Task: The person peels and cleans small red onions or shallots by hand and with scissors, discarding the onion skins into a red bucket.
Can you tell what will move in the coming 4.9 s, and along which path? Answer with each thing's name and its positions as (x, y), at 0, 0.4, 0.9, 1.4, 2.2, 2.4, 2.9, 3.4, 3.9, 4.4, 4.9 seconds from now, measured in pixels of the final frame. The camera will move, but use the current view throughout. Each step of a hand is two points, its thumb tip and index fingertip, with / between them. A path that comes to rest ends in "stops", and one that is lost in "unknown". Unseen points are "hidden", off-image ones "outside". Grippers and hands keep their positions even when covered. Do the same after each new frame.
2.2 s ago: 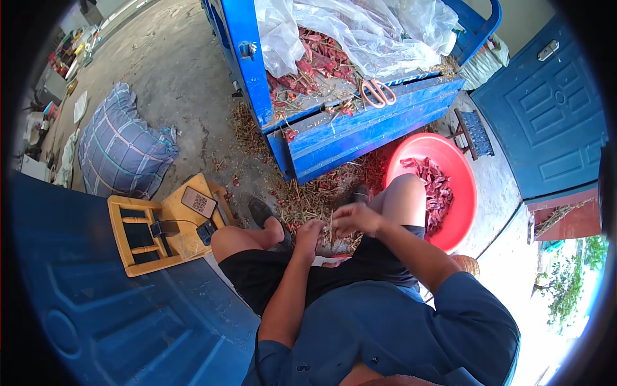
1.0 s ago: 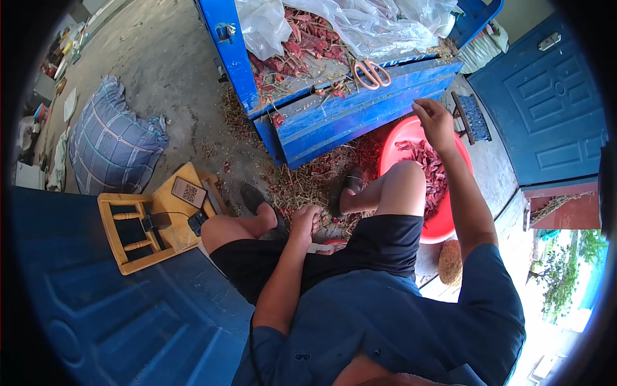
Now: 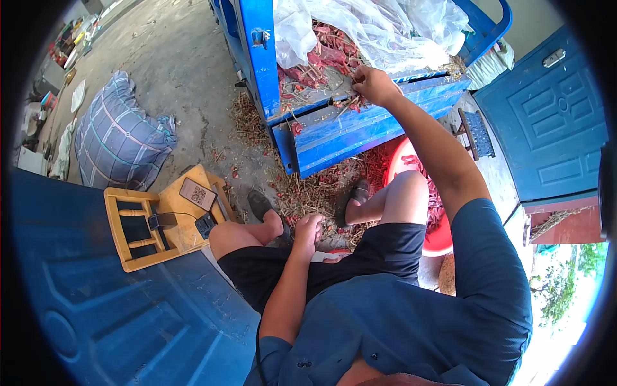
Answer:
small dried red chili pepper: hidden (345, 75) (356, 93) (361, 133) (334, 199) (328, 212) (316, 241) (318, 239) hidden hidden hidden
left hand: (321, 217)/(323, 219) (321, 219)/(323, 221) (320, 217)/(323, 219) (323, 218)/(325, 220) (308, 216)/(313, 216) (309, 217)/(313, 221) (318, 220)/(320, 222) (317, 220)/(320, 220) (327, 215)/(328, 216) (311, 218)/(311, 218) (316, 215)/(317, 215)
right hand: (355, 86)/(355, 80) (357, 87)/(354, 82) (358, 83)/(357, 89) (366, 119)/(360, 119) (313, 233)/(313, 230) (314, 227)/(316, 223) (337, 210)/(343, 199) (326, 243)/(329, 251) (433, 174)/(422, 177) (336, 60)/(344, 49) (352, 59)/(351, 64)

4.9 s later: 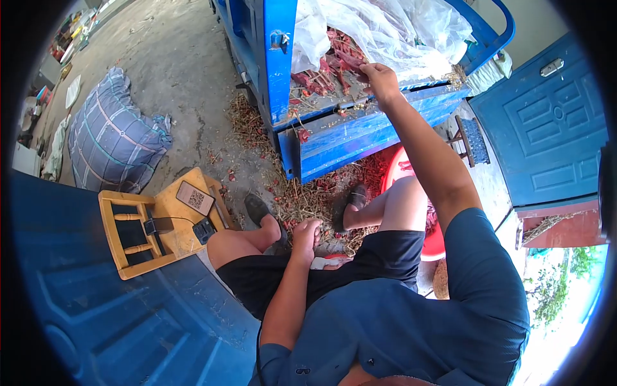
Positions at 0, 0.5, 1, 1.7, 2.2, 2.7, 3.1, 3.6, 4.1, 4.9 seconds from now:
slender dried red chili pepper: hidden hidden (345, 71) (412, 108) (388, 138) (404, 153) (445, 170) hidden hidden hidden
broad dried red chili pepper: hidden hidden hidden hidden hidden hidden hidden hidden (356, 55) (366, 71)
left hand: (319, 222)/(320, 222) (330, 222)/(330, 224) (314, 225)/(316, 226) (331, 224)/(332, 224) (324, 226)/(325, 227) (326, 226)/(327, 228) (327, 224)/(327, 226) (319, 221)/(320, 222) (320, 220)/(322, 221) (324, 231)/(322, 234)
right hand: (361, 67)/(360, 71) (437, 150)/(441, 148) (347, 83)/(350, 81) (416, 126)/(413, 128) (389, 149)/(389, 148) (404, 160)/(402, 160) (446, 173)/(443, 171) (367, 72)/(363, 67) (359, 65)/(364, 58) (372, 80)/(365, 84)

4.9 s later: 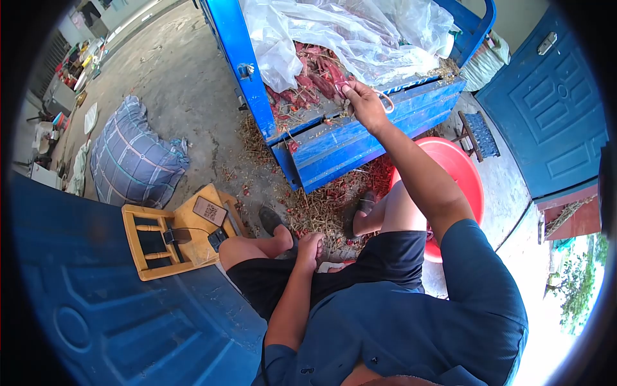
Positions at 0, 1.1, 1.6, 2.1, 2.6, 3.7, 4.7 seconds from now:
broad dried red chili pepper: (337, 80) (348, 86) hidden hidden hidden hidden (323, 215)
long dried red chili pepper: hidden (341, 120) hidden hidden hidden hidden (359, 229)
left hand: (323, 234)/(321, 237) (321, 234)/(319, 236) (321, 236)/(319, 239) (316, 239)/(320, 239) (315, 236)/(319, 243) (326, 226)/(326, 228) (314, 220)/(316, 218)
right hand: (344, 88)/(339, 93) (359, 101)/(352, 97) (337, 242)/(333, 240) (325, 259)/(318, 259) (321, 239)/(322, 234) (332, 217)/(337, 216) (334, 205)/(339, 210)

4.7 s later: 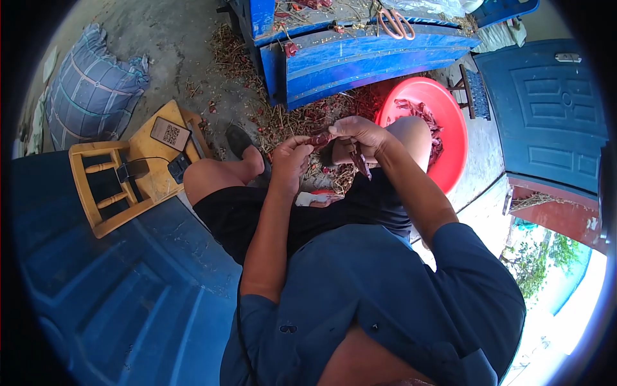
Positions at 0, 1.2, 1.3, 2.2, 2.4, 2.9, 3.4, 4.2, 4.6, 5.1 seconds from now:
broad dried red chili pepper: (318, 140) (304, 152) (301, 148) (257, 136) (257, 135) (265, 133) (305, 151) (323, 211) (299, 192) (296, 182)
long dried red chili pepper: (361, 162) hidden hidden (273, 158) (278, 155) (291, 160) (319, 171) (343, 215) hidden hidden
left hand: (307, 145)/(309, 142) (299, 158)/(298, 151) (297, 154)/(295, 148) (255, 142)/(257, 135) (254, 143)/(258, 136) (260, 143)/(265, 137) (300, 158)/(303, 153) (305, 170)/(310, 166) (291, 166)/(301, 165) (293, 165)/(298, 166)
right hand: (332, 128)/(337, 135) (345, 132)/(353, 126) (329, 139)/(335, 132) (275, 161)/(277, 152) (278, 157)/(278, 151) (305, 123)/(305, 117) (328, 151)/(324, 144) (333, 194)/(326, 193) (304, 180)/(303, 174) (301, 164)/(299, 158)

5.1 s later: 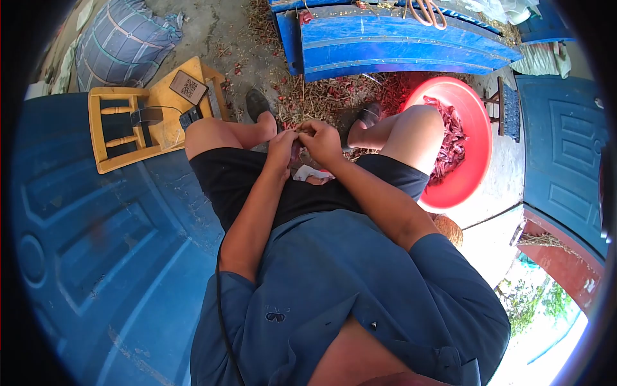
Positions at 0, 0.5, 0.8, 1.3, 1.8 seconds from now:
broad dried red chili pepper: (295, 152) (303, 148) (309, 147) (319, 139) (322, 135)
left hand: (295, 134)/(301, 136) (306, 130)/(310, 133) (310, 136)/(315, 139) (319, 136)/(325, 135) (320, 134)/(324, 137)
right hand: (304, 134)/(303, 128) (309, 123)/(305, 116) (311, 123)/(306, 125) (315, 126)/(315, 130) (323, 118)/(329, 120)

